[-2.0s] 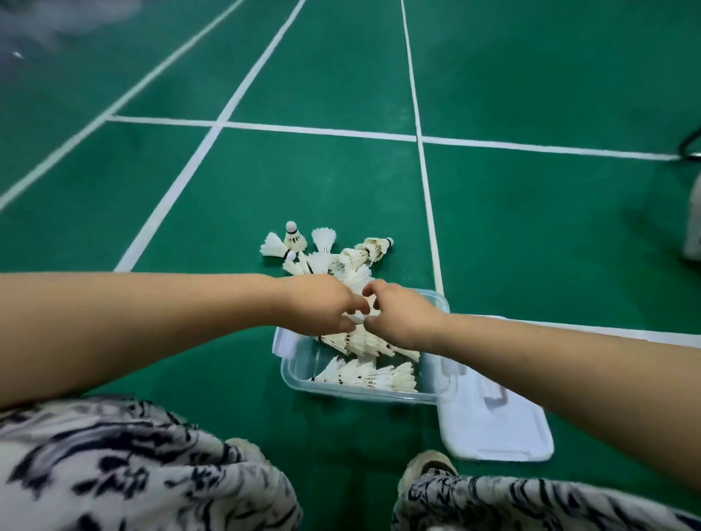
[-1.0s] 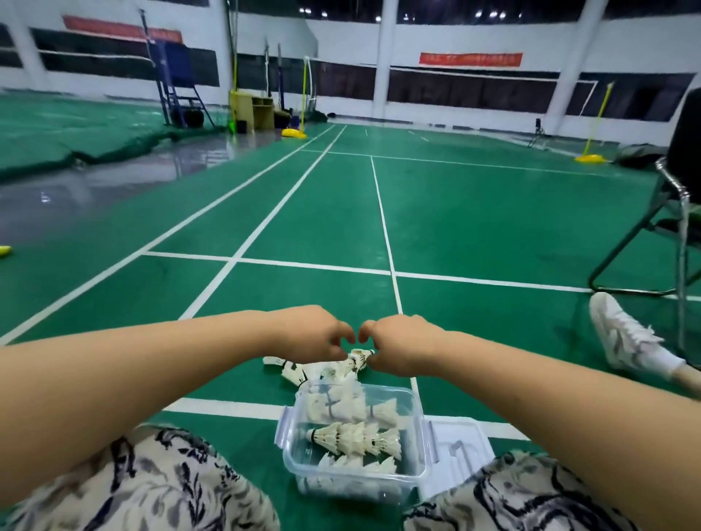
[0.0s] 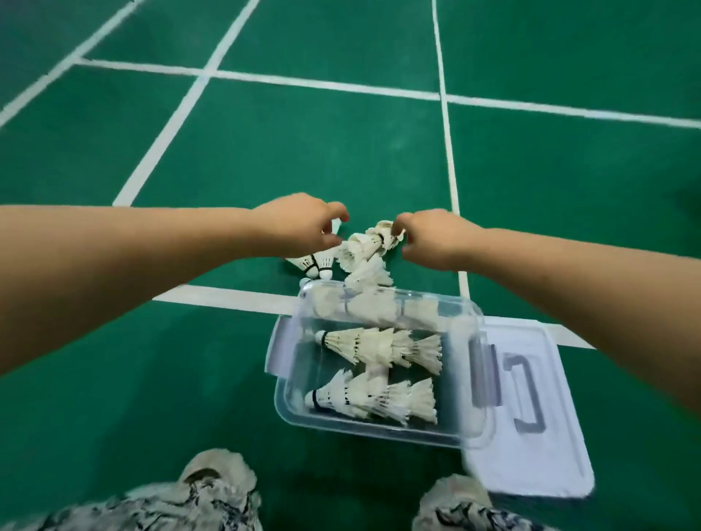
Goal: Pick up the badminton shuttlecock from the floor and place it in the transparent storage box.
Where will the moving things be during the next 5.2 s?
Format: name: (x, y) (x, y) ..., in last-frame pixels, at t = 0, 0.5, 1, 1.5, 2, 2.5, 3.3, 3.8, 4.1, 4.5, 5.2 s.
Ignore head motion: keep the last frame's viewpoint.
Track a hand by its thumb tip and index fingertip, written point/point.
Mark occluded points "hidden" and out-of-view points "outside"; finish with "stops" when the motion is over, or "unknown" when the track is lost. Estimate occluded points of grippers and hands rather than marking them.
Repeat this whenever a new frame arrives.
white feather shuttlecock: (325, 263) (325, 263) (325, 263) (334, 251) (341, 225) (366, 216) (382, 315) (410, 368) (436, 377) stops
stack of nested shuttlecocks: (367, 244) (367, 244) (363, 250) (365, 250) (373, 229) (408, 236) (450, 323) (431, 303) (436, 304) (435, 308) (425, 318)
left hand: (342, 234)/(346, 215) (351, 254)/(347, 231) (335, 255)/(335, 229) (338, 244)/(330, 246) (343, 210)/(337, 211) (372, 184)/(362, 189) (365, 275)/(357, 284) (392, 355)/(389, 354) (423, 373)/(425, 365) (428, 372)/(416, 361) (404, 315)/(400, 312)
right hand: (403, 242)/(393, 228) (400, 253)/(391, 218) (385, 252)/(373, 219) (380, 251)/(372, 229) (391, 233)/(386, 211) (432, 269)/(428, 227) (456, 361)/(456, 318) (433, 344)/(437, 301) (437, 345)/(442, 308) (436, 349)/(440, 310) (426, 358)/(430, 321)

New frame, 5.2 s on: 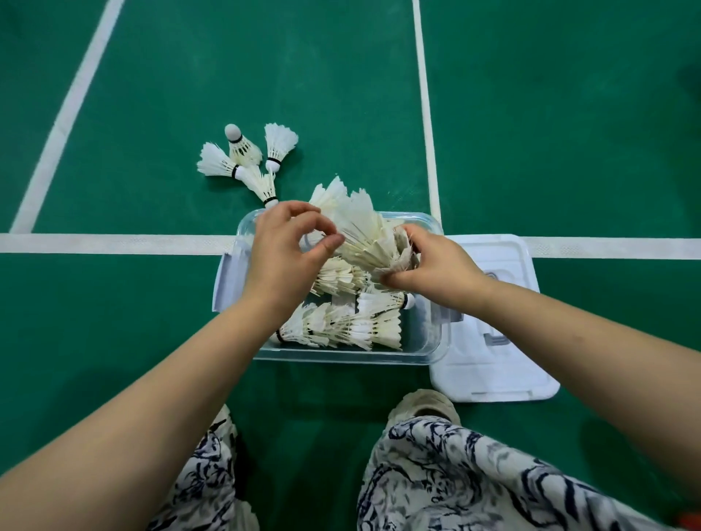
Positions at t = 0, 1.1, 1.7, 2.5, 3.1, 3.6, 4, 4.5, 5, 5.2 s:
stack of nested shuttlecocks: (372, 237) (383, 240) (373, 242) (390, 240) (389, 246) (378, 255) (393, 271) (397, 293) (399, 265) (417, 234)
left hand: (342, 233)/(338, 231) (351, 279)/(350, 288) (336, 245)/(330, 221) (300, 263)/(297, 272) (342, 302)/(326, 311) (359, 284)/(356, 243) (305, 228)/(307, 236) (311, 273)/(311, 282) (317, 269)/(306, 257) (324, 251)/(319, 238)
right hand: (375, 279)/(381, 241) (377, 269)/(386, 234) (365, 277)/(374, 232) (375, 258)/(389, 226) (375, 265)/(387, 234) (363, 273)/(372, 237) (354, 270)/(369, 226) (358, 264)/(371, 232) (379, 218)/(384, 208) (422, 172)/(412, 182)

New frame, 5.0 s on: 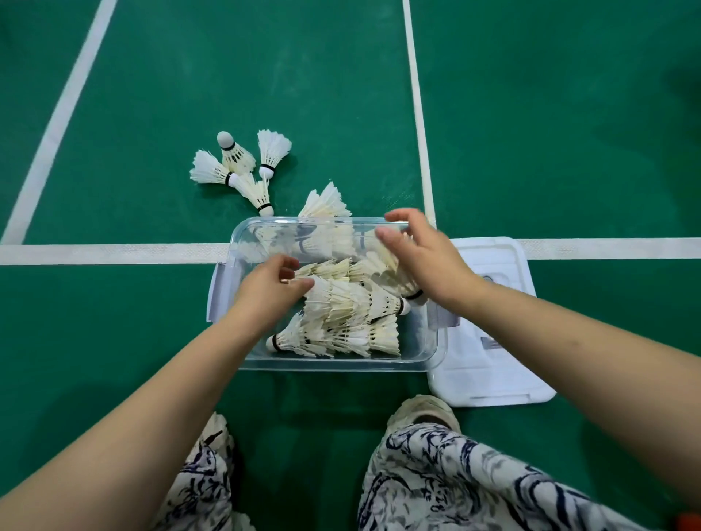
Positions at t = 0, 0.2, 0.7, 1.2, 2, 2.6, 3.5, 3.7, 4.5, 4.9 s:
stack of nested shuttlecocks: (395, 270) (412, 239) (352, 259) (304, 283) (331, 302) stops
white feather shuttlecock: (274, 239) (274, 239) (274, 239) (274, 239) (274, 239) (274, 239) (274, 239) (274, 239) (275, 237) (283, 228)
ragged feather shuttlecock: (324, 205) (324, 205) (324, 205) (324, 205) (324, 205) (324, 205) (324, 205) (324, 205) (302, 217) (303, 210)
left hand: (313, 276)/(302, 264) (319, 258)/(314, 245) (339, 246)/(338, 249) (288, 273)/(283, 280) (272, 241)/(280, 254) unknown
right hand: (374, 224)/(379, 213) (417, 177)/(406, 188) (330, 185)/(327, 207) (352, 229)/(346, 247) (374, 265)/(365, 264) unknown

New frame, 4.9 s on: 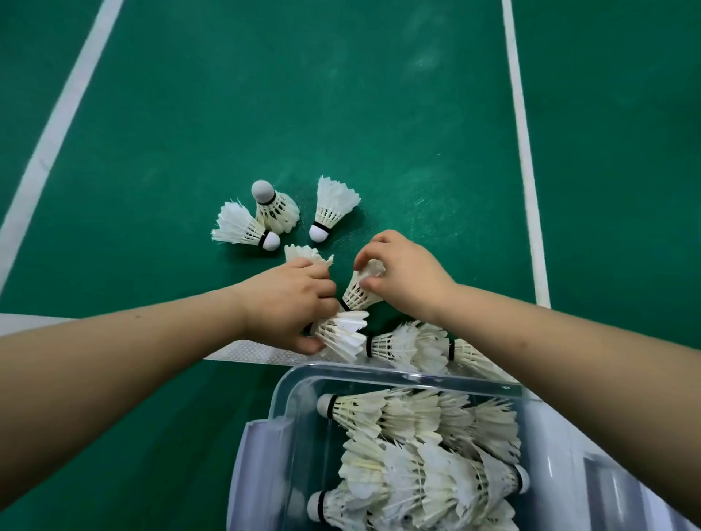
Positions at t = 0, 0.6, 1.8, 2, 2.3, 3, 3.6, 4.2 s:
white feather shuttlecock: (341, 334) (305, 310) hidden hidden hidden outside outside outside
cream feather shuttlecock: (308, 259) (245, 260) hidden hidden hidden hidden outside outside
ragged feather shuttlecock: (363, 289) (341, 242) hidden hidden hidden (393, 468) (362, 425) (368, 435)
bright white shuttlecock: (332, 207) (326, 204) hidden hidden hidden outside outside outside
left hand: (319, 346)/(315, 317) (298, 333)/(269, 310) unknown
right hand: (362, 275)/(351, 265) (338, 221)/(336, 201) unknown

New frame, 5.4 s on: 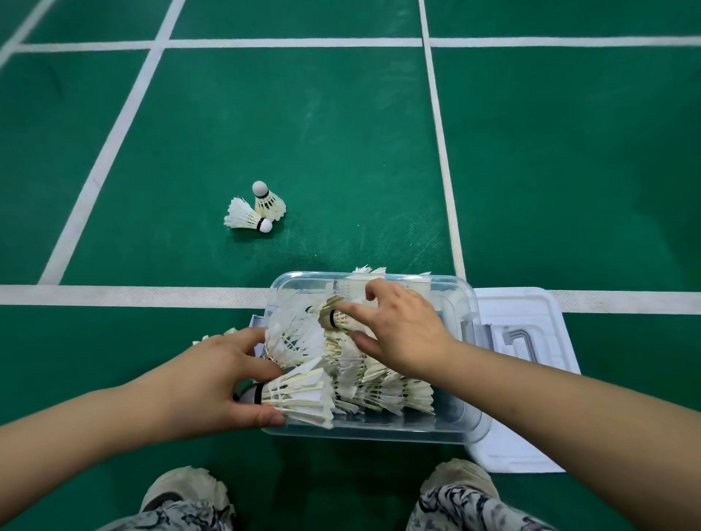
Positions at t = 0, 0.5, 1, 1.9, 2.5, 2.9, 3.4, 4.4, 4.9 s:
white feather shuttlecock: (294, 394) (334, 406) (345, 392) (333, 362) (352, 357) (425, 334) (412, 317) hidden hidden
cream feather shuttlecock: (217, 338) (243, 338) (247, 341) (245, 330) (259, 334) hidden hidden (323, 350) (426, 325)
ragged feather shuttlecock: (341, 316) (325, 313) stops
bright white shuttlecock: (292, 336) (333, 342) (393, 325) (367, 319) stops
left hand: (283, 426)/(299, 385) (332, 432)/(318, 390) (348, 426)/(316, 389) (334, 384)/(315, 358) (363, 384)/(320, 376) (371, 391)/(338, 379) (357, 384)/(343, 378) (348, 431)/(348, 418) (356, 385)/(369, 386)
right hand: (345, 325)/(332, 293) (332, 356)/(331, 361) (406, 310)/(421, 337) (391, 302)/(394, 320) (364, 368)/(391, 389) (437, 325)/(458, 348) (428, 312)/(433, 325) (367, 381)/(332, 325) (432, 362)/(436, 362)

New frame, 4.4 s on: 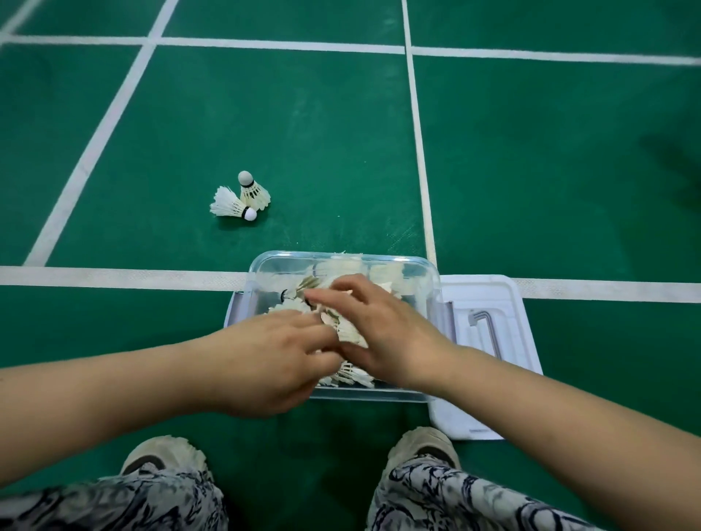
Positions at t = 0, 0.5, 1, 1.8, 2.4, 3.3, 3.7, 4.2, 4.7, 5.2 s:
cream feather shuttlecock: (294, 310) (385, 291) (412, 276) (386, 290) (387, 295) (388, 301) stops
short stack of white shuttlecocks: hidden hidden hidden hidden hidden (336, 266) (338, 249) (342, 209) (328, 267) (375, 368)
cream feather shuttlecock: (386, 274) (386, 274) (386, 274) (386, 274) (386, 274) (386, 274) (360, 258) (372, 218) (382, 274) (392, 280)
left hand: (313, 380)/(313, 368) (322, 342)/(334, 344) (377, 307)/(405, 294) (347, 299)/(387, 281) (363, 266)/(381, 245) (341, 251)/(329, 238) (334, 259)/(335, 232) (348, 222)/(343, 186) (315, 265)/(329, 242) (363, 365)/(365, 355)
right hand: (333, 340)/(302, 288) (390, 321)/(395, 325) (417, 315)/(427, 314) (390, 295)/(379, 295) (381, 250)/(374, 233) (343, 245)/(347, 237) (326, 237)/(326, 220) (348, 193)/(345, 177) (399, 262)/(385, 241) (414, 272)/(407, 255)

